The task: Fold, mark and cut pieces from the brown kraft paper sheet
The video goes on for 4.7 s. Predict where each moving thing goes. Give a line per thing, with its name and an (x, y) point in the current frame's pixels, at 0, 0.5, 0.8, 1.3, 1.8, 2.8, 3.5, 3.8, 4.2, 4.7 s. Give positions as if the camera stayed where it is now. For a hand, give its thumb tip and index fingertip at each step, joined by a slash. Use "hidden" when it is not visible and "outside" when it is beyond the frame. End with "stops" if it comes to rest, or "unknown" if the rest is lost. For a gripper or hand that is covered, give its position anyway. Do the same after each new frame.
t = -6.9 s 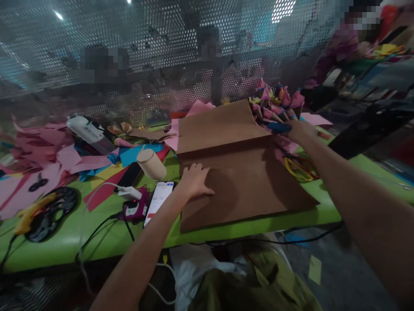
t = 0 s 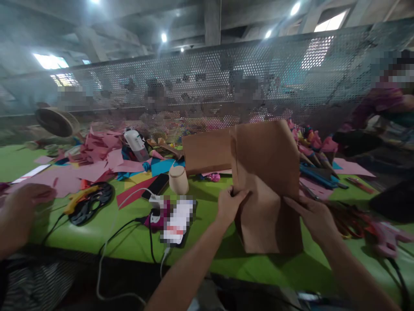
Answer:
brown kraft paper sheet: (267, 186) (268, 184) (260, 185) (259, 204) (259, 205) (253, 164) (251, 210) (247, 200) (236, 187) (241, 195)
left hand: (249, 190)/(245, 192) (231, 181)/(231, 193) (231, 182)/(232, 188) (242, 192)/(233, 180) (238, 186)/(236, 186) (234, 160)/(230, 147) (249, 186)/(251, 180) (234, 179)/(230, 172) (224, 182)/(217, 173) (227, 186)/(220, 176)

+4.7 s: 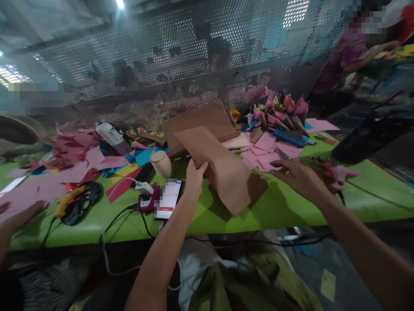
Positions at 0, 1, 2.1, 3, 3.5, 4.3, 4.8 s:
brown kraft paper sheet: (221, 168) (251, 179) (217, 176) (216, 167) (214, 128) (254, 171) (231, 189)
left hand: (208, 163)/(201, 156) (191, 155)/(186, 150) (153, 107)/(136, 96) (92, 84)/(70, 73) unknown
right hand: (272, 170)/(270, 165) (282, 172)/(292, 178) (268, 213)/(264, 204) (302, 198)/(292, 186) (304, 157)/(307, 154) (274, 174)/(284, 170) (296, 152)/(286, 154)

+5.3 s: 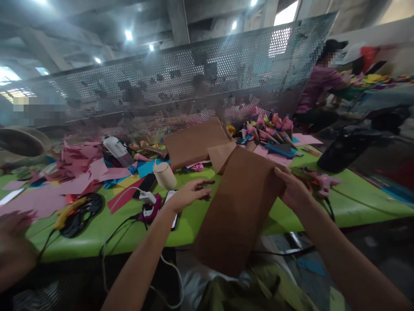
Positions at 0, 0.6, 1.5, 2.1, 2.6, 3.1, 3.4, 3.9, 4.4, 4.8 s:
brown kraft paper sheet: (238, 203) (232, 202) (241, 180) (244, 175) (243, 177) (260, 181) (259, 181) (261, 186) (252, 178) (257, 182)
yellow pencil: hidden hidden hidden (221, 159) (221, 159) (221, 159) (221, 159) (218, 164) (223, 156) (238, 174)
left hand: (213, 190)/(215, 183) (229, 177)/(231, 162) (226, 170)/(231, 154) (227, 167)/(233, 159) (235, 170)/(233, 164) (256, 177)/(258, 162) (252, 176)/(251, 166) (253, 186)/(246, 173) (237, 229)/(233, 205) (224, 231)/(220, 209)
right hand: (270, 169)/(271, 166) (261, 179)/(258, 176) (288, 181)/(285, 177) (298, 192)/(290, 185) unknown

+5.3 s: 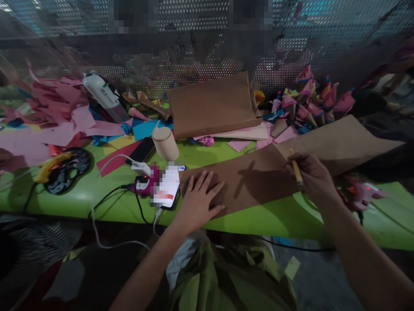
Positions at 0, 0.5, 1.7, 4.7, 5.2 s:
brown kraft paper sheet: (278, 170) (275, 168) (269, 169) (275, 170) (275, 169)
yellow-handled scissors: (330, 191) (330, 191) (330, 191) (370, 225) (363, 222)
yellow pencil: (296, 169) (298, 159) hidden hidden hidden
left hand: (222, 206)/(223, 184) (219, 215)/(220, 192) (268, 149)/(267, 147) (273, 147)/(267, 143) (273, 147)/(267, 143)
right hand: (282, 170)/(290, 160) (295, 162)/(299, 159) (323, 179)/(316, 176) (339, 216)/(315, 209) (336, 217)/(314, 207)

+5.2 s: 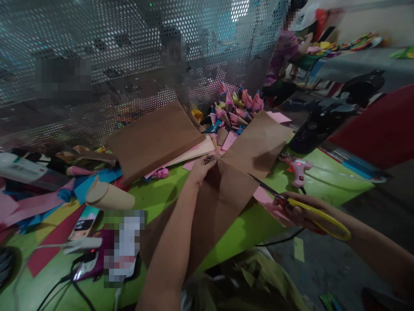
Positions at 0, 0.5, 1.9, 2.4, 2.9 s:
yellow-handled scissors: (301, 210) (301, 210) hidden (297, 206) (286, 201)

